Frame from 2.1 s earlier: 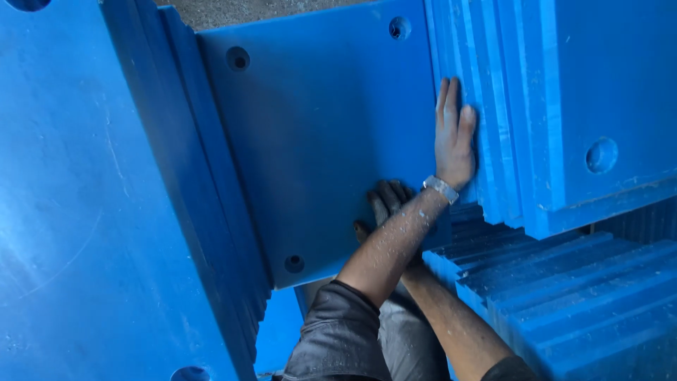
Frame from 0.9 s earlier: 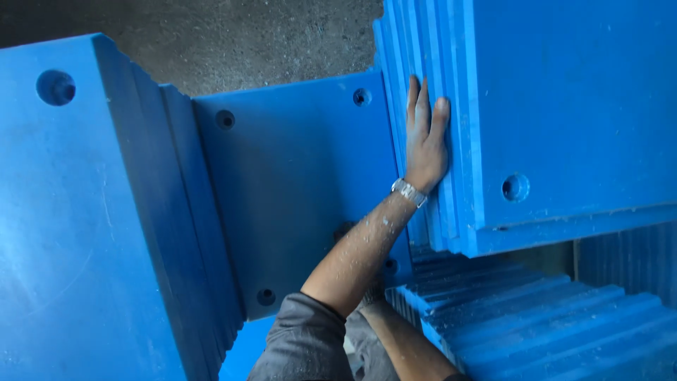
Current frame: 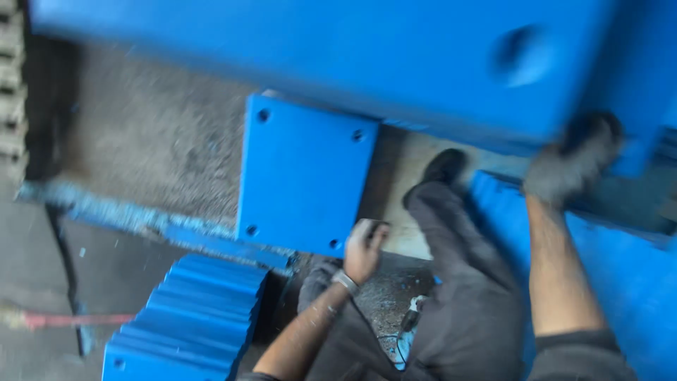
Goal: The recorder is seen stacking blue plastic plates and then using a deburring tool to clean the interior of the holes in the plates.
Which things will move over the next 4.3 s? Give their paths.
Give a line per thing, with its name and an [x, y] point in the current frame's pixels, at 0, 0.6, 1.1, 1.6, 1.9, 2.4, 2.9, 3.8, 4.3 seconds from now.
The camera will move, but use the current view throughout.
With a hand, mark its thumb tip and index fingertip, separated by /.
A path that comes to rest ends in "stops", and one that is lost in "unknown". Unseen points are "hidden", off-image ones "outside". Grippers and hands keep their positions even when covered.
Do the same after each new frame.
blue plastic plate with four holes: [305, 178] [299, 179] [314, 189] [316, 221] [328, 288] [475, 318] [492, 269] [486, 199] [596, 80]
left hand: [384, 230]/[382, 229] [245, 226]/[237, 227] [265, 240]/[268, 246] [251, 274]/[252, 263] [222, 331]/[245, 329] [304, 314]/[306, 319] [361, 295]/[344, 284] [388, 269]/[382, 274] [441, 204]/[405, 190]
right hand: [560, 139]/[598, 126] [361, 221]/[354, 223] [396, 221]/[380, 205] [397, 207]/[377, 199] [436, 302]/[420, 280] [571, 357]/[548, 325] [606, 297]/[571, 280] [514, 322]/[498, 310] [620, 243]/[591, 226]

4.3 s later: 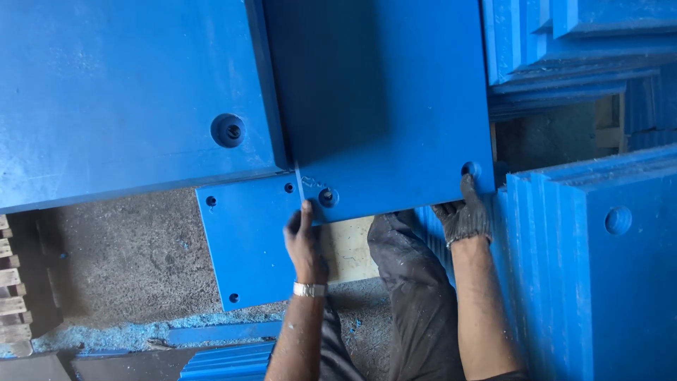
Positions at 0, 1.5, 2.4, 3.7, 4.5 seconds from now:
blue plastic plate with four holes: [381, 79] [410, 104] stops
blue plastic plate with four holes: [254, 243] [254, 243] [270, 245] [294, 349] [404, 288]
left hand: [309, 204]/[299, 205] [317, 268]/[325, 271] [261, 309]/[257, 310] outside [277, 330]/[277, 310]
right hand: [468, 177]/[457, 173] [454, 153]/[433, 164] [359, 253]/[351, 255] [403, 306]/[381, 296] [519, 265]/[504, 254]

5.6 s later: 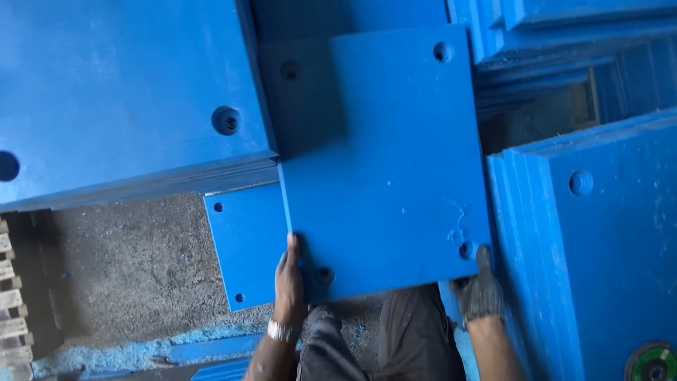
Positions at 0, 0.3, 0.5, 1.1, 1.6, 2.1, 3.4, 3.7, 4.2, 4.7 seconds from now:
blue plastic plate with four holes: [372, 164] [375, 85] [376, 75] [369, 43] [376, 58] [389, 60] [389, 60] hidden hidden hidden
left hand: [291, 237]/[306, 239] [293, 204]/[291, 203] [314, 222]/[311, 210] [320, 147]/[321, 151] [321, 146]/[332, 158] [253, 251]/[265, 247] [300, 371]/[307, 370] [311, 367]/[317, 369] outside outside
right hand: [483, 248]/[467, 248] [486, 184]/[467, 185] [471, 178]/[439, 183] [456, 119]/[427, 147] [452, 107]/[428, 147] [308, 101]/[318, 83] [293, 39]/[297, 10] [258, 115]/[255, 106] [319, 347]/[321, 339] outside

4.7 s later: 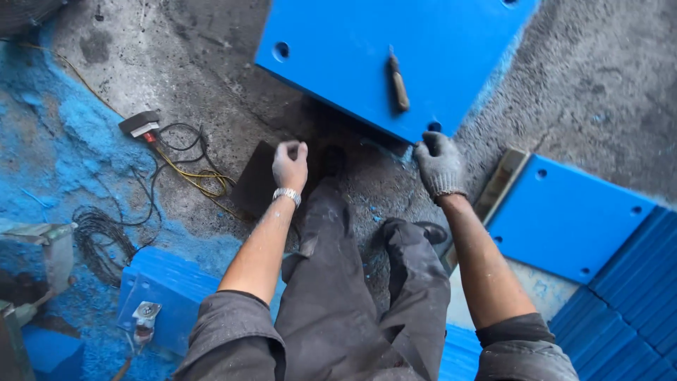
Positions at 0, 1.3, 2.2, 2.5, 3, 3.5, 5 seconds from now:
blue plastic plate with four holes: [397, 37] [397, 37] [387, 13] [385, 24] [376, 28] [377, 19] [380, 23]
hand deburring tool: [398, 83] [303, 53] [309, 38] outside outside outside outside
left hand: [304, 144]/[297, 144] [315, 83]/[268, 57] [315, 67]/[277, 24] [328, 16]/outside [317, 10]/outside [322, 9]/outside [316, 5]/outside
right hand: [417, 143]/[424, 135] [301, 60]/[312, 51] [298, 40]/[317, 40] outside outside outside outside

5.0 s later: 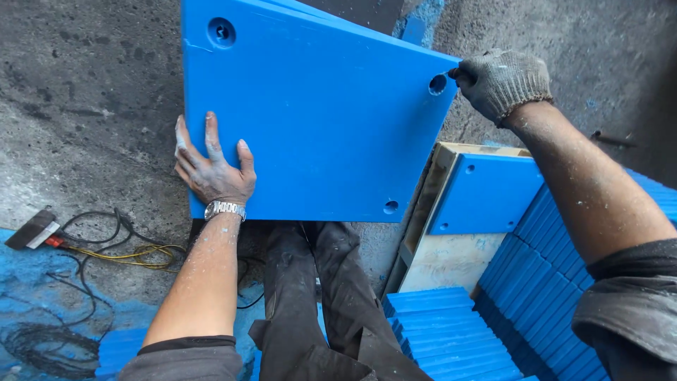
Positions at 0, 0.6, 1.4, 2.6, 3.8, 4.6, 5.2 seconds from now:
blue plastic plate with four holes: [312, 122] [313, 124] [313, 120] [313, 120] [314, 111] [402, 227] [457, 189]
hand deburring tool: [455, 73] [437, 83] [412, 212] [392, 216] [414, 199] [442, 277] [483, 238]
left hand: [241, 142]/[210, 113] [241, 142]/[210, 114] [240, 131]/[208, 103] [331, 223]/[353, 188] [230, 163]/[181, 147] [346, 240]/[344, 238] [418, 195]/[403, 193]
right hand: [459, 78]/[467, 77] [435, 83]/[443, 82] [410, 220]/[413, 213] [387, 223]/[389, 216] [396, 203]/[406, 210] [433, 278]/[434, 279] [472, 241]/[473, 243]

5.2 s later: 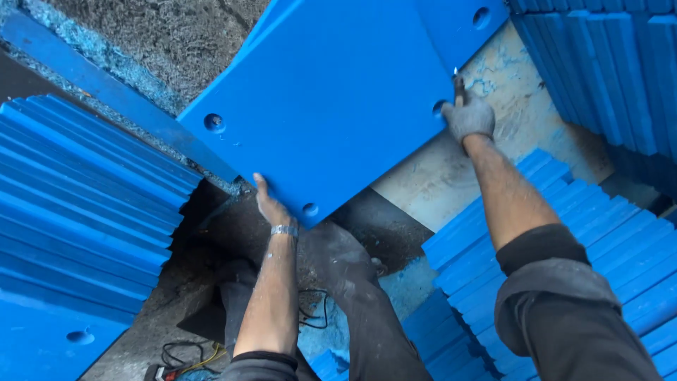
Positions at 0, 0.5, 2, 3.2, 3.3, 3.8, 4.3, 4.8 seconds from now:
blue plastic plate with four holes: [323, 90] [361, 49] [217, 155] stops
hand deburring tool: [459, 87] [486, 59] [98, 313] [63, 333] [90, 325] outside outside outside
left hand: [252, 181]/[263, 178] [307, 137]/[297, 153] outside [15, 373]/outside [8, 375]/outside outside outside outside
right hand: [439, 113]/[454, 108] [466, 60]/[482, 65] [98, 325]/[98, 305] [47, 343]/[74, 320] [78, 335]/[101, 316] outside outside outside

